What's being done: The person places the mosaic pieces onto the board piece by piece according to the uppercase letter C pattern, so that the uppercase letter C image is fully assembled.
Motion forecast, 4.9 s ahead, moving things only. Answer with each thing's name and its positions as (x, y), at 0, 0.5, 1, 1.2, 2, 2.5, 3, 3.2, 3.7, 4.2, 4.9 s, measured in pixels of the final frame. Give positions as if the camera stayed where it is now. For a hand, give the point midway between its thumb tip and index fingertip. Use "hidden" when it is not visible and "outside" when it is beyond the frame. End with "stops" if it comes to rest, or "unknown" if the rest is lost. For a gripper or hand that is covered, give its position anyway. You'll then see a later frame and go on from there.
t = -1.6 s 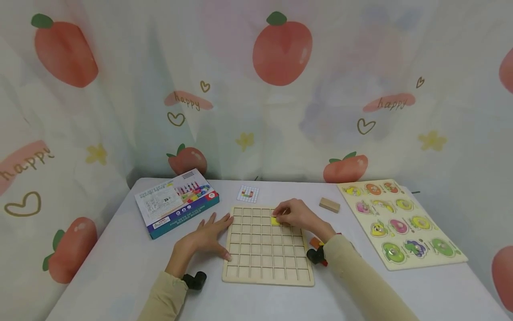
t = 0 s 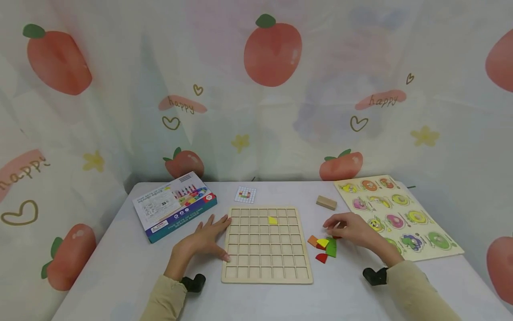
red square tile: (337, 236) (335, 234) (337, 232) (334, 230) (304, 218) (288, 215) (275, 216) (270, 217) (264, 218) stops
right hand: (333, 230) (342, 232) (342, 233) (340, 229) (314, 215) (298, 213) (285, 215) (280, 215) (274, 218) (274, 218) (295, 222)

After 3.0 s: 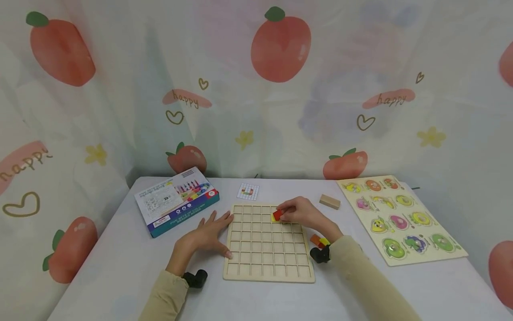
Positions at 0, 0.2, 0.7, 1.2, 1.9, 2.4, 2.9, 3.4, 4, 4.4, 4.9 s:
red square tile: (278, 214) (273, 215) (267, 216) stops
yellow quarter-circle tile: (325, 241) hidden hidden hidden hidden hidden (324, 241) (323, 240) (303, 227) (285, 221) (272, 218)
right hand: (288, 214) (283, 213) (277, 216) (277, 216) (298, 221) (319, 232) (331, 240) (327, 242) (309, 227) (292, 219) (281, 215)

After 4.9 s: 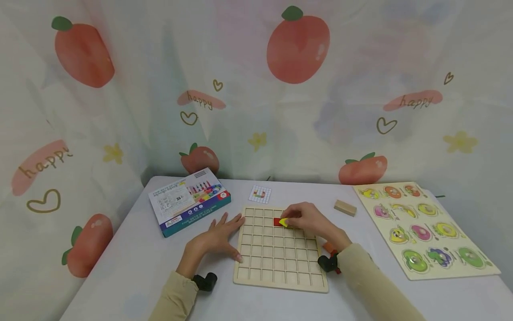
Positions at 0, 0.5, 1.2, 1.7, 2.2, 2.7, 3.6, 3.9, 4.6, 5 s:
yellow quarter-circle tile: (284, 222) (272, 219) (269, 222) stops
right hand: (293, 220) (282, 216) (278, 219) (283, 220) (299, 223) (314, 225) (343, 234) (349, 239) (349, 248) (350, 249)

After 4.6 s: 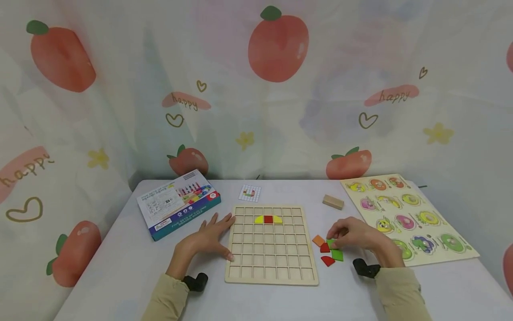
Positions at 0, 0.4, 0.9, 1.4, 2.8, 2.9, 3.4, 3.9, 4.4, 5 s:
green square tile: (332, 243) (332, 243) (332, 241) (328, 229) (283, 218) (280, 218) (268, 224) (260, 227) stops
right hand: (338, 241) (339, 242) (338, 239) (333, 224) (294, 217) (290, 217) (279, 222) (270, 226) (269, 228) (278, 228)

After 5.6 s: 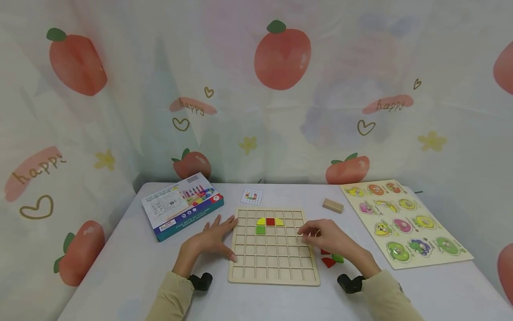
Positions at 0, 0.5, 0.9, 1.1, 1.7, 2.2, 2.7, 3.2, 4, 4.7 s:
green square tile: (337, 258) (337, 258) (338, 255) (337, 256) (334, 250) (315, 241) (298, 236) (283, 234) (263, 237) (260, 239)
right hand: (309, 237) (332, 246) (343, 253) (343, 255) (339, 249) (322, 238) (307, 235) (292, 233) (272, 236) (270, 238)

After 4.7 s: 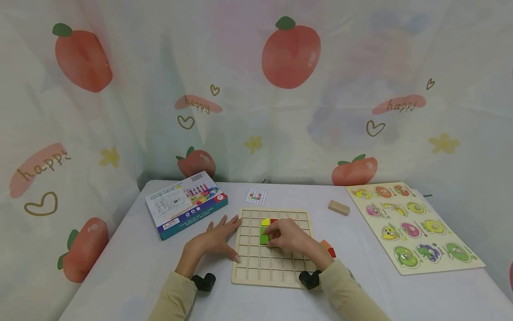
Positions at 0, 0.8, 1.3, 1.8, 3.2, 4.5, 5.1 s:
red quarter-circle tile: hidden hidden hidden (331, 254) (320, 241) (268, 248) (265, 249)
right hand: (274, 240) (298, 241) (318, 245) (336, 250) (322, 243) (273, 244) (271, 248)

